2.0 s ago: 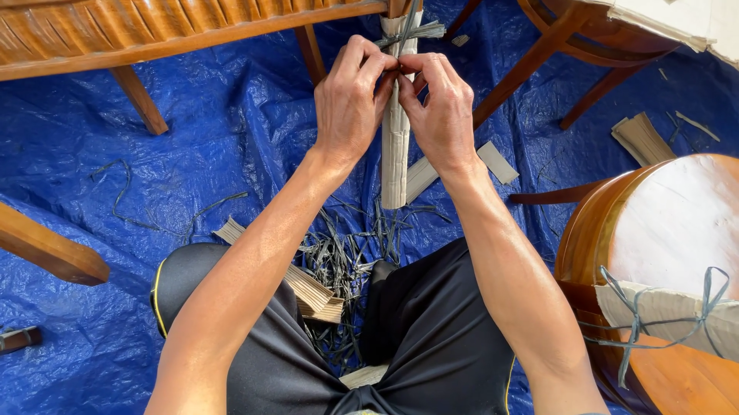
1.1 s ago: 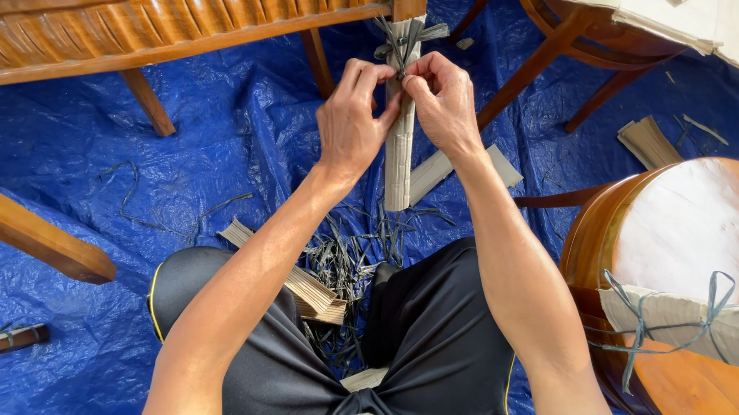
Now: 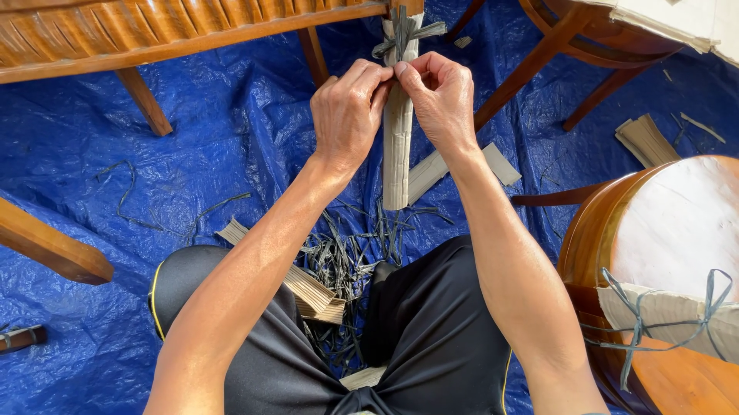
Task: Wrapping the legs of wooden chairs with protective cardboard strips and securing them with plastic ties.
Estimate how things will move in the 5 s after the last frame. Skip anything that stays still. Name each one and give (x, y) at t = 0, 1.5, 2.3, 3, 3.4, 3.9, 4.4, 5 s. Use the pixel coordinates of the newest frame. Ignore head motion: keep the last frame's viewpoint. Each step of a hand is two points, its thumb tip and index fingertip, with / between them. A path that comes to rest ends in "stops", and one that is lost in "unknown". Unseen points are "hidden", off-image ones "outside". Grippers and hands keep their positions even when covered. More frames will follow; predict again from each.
gray plastic tie: (396, 63) (405, 67) (417, 66) stops
gray plastic tie: hidden hidden hidden (320, 207) (387, 115) (443, 67) (422, 83) (420, 103)
left hand: (390, 80)/(388, 76) (373, 66)/(363, 71) (320, 180)/(329, 177) (319, 202)/(318, 204) (367, 117)/(363, 112) (370, 87)/(372, 65) (385, 81)/(384, 75) (381, 99)/(370, 106)
right hand: (398, 61)/(398, 76) (433, 46)/(425, 69) (432, 86)/(425, 126) (424, 106)/(430, 136) (387, 143)/(380, 154) (451, 78)/(439, 86) (425, 78)/(420, 74) (427, 99)/(421, 88)

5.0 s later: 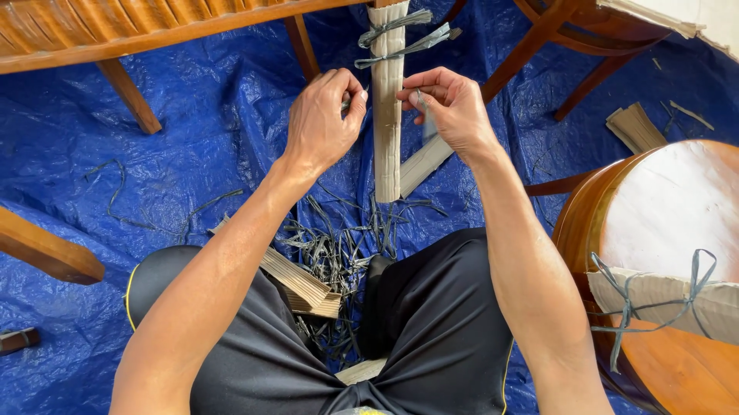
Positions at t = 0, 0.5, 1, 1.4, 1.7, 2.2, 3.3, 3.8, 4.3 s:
gray plastic tie: (404, 98) (392, 92) (392, 109) (387, 102) (394, 95) (390, 92) (388, 83) (387, 84) (401, 73)
left hand: (365, 95)/(354, 102) (377, 106)/(366, 112) (397, 111)/(391, 109) (374, 92)/(383, 83) (386, 100)/(379, 103) (386, 83)/(393, 95) (346, 73)/(348, 78) (372, 84)/(370, 90) (398, 76)/(394, 72)
right hand: (411, 94)/(405, 83) (394, 92)/(391, 83) (388, 110)/(379, 95) (385, 100)/(379, 92) (392, 97)/(401, 92) (389, 98)/(399, 92) (405, 85)/(405, 87) (397, 68)/(406, 73) (386, 85)/(393, 77)

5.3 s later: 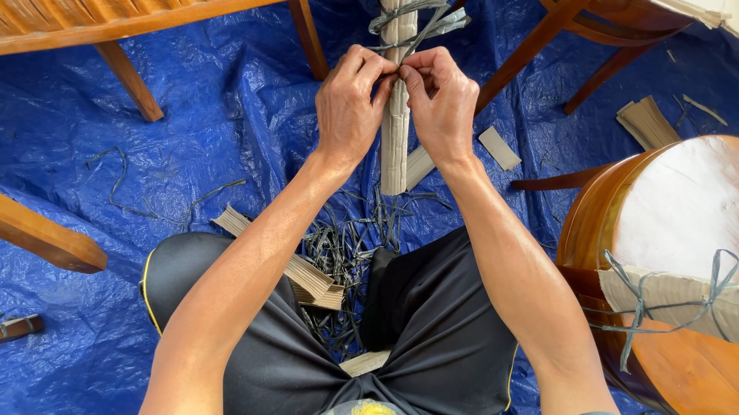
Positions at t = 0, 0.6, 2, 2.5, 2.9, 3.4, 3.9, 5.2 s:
left hand: (394, 76)/(390, 71) (395, 76)/(390, 73) (399, 91)/(391, 81) (392, 74)/(388, 69) (394, 71)/(388, 71) (393, 83)/(388, 73) (397, 90)/(391, 74) (397, 89)/(389, 87)
right hand: (404, 66)/(409, 66) (401, 76)/(404, 71) (402, 65)/(400, 80) (398, 67)/(404, 73) (398, 68)/(406, 72) (406, 66)/(407, 58) (401, 66)/(401, 75) (409, 63)/(416, 69)

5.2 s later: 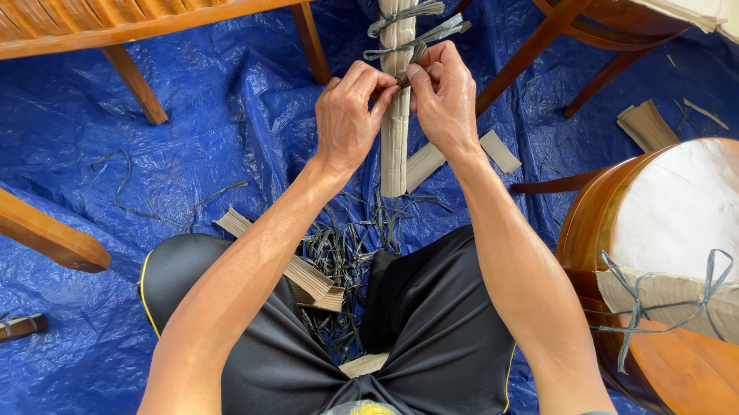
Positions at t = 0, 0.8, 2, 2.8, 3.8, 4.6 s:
gray plastic tie: hidden hidden hidden (360, 84) (420, 104) (400, 113)
left hand: (397, 91)/(389, 89) (374, 77)/(365, 79) (294, 228)/(302, 226) (331, 106)/(328, 101) (374, 99)/(372, 101) (389, 125)/(380, 132)
right hand: (409, 66)/(416, 71) (438, 57)/(442, 65) (427, 83)/(437, 100) (403, 90)/(398, 114) (437, 98)/(431, 95) (407, 107)/(402, 99)

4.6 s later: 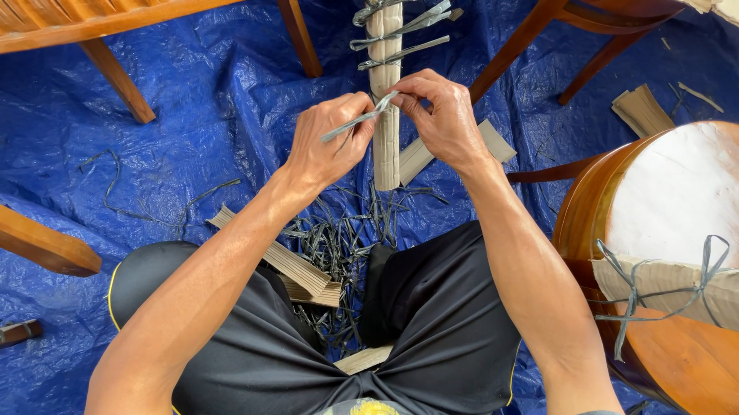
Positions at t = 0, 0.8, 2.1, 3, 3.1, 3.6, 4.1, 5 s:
gray plastic tie: (385, 103) (385, 98) (388, 87) (394, 84) (390, 86) (389, 80) stops
left hand: (374, 115)/(366, 122) (376, 87)/(378, 87) (348, 78)/(363, 83) (386, 93)/(383, 83) (389, 97)/(390, 77) (390, 87)/(388, 84) (375, 76)/(372, 79) (382, 90)/(376, 86)
right hand: (392, 97)/(387, 88) (389, 106)/(379, 95) (417, 82)/(419, 91) (406, 73)/(415, 79) (392, 79)/(405, 85) (408, 79)/(407, 73) (401, 74)/(404, 76) (394, 77)/(393, 85)

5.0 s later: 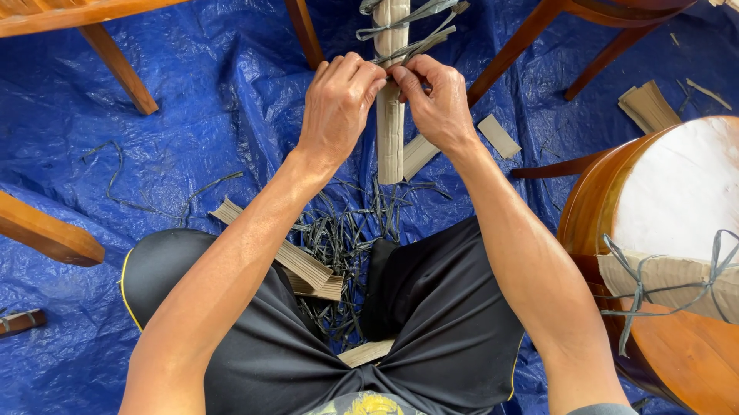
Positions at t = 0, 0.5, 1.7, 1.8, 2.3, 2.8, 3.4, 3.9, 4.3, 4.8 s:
gray plastic tie: hidden hidden hidden hidden hidden hidden hidden hidden (340, 215) (345, 118)
left hand: (385, 82)/(379, 78) (386, 82)/(386, 75) (394, 68)/(392, 89) (394, 71)/(391, 89) (384, 69)/(390, 78) (364, 64)/(371, 72) (332, 97)/(332, 97) (320, 203)/(319, 197) (345, 220)/(333, 204) (347, 155)/(352, 141)
right hand: (397, 69)/(396, 78) (396, 78)/(399, 77) (400, 81)/(411, 79) (400, 82)/(409, 78) (401, 80)/(405, 76) (415, 75)/(423, 79) (445, 99)/(445, 96) (453, 88)/(454, 85) (440, 91)/(442, 88) (428, 77)/(423, 92)

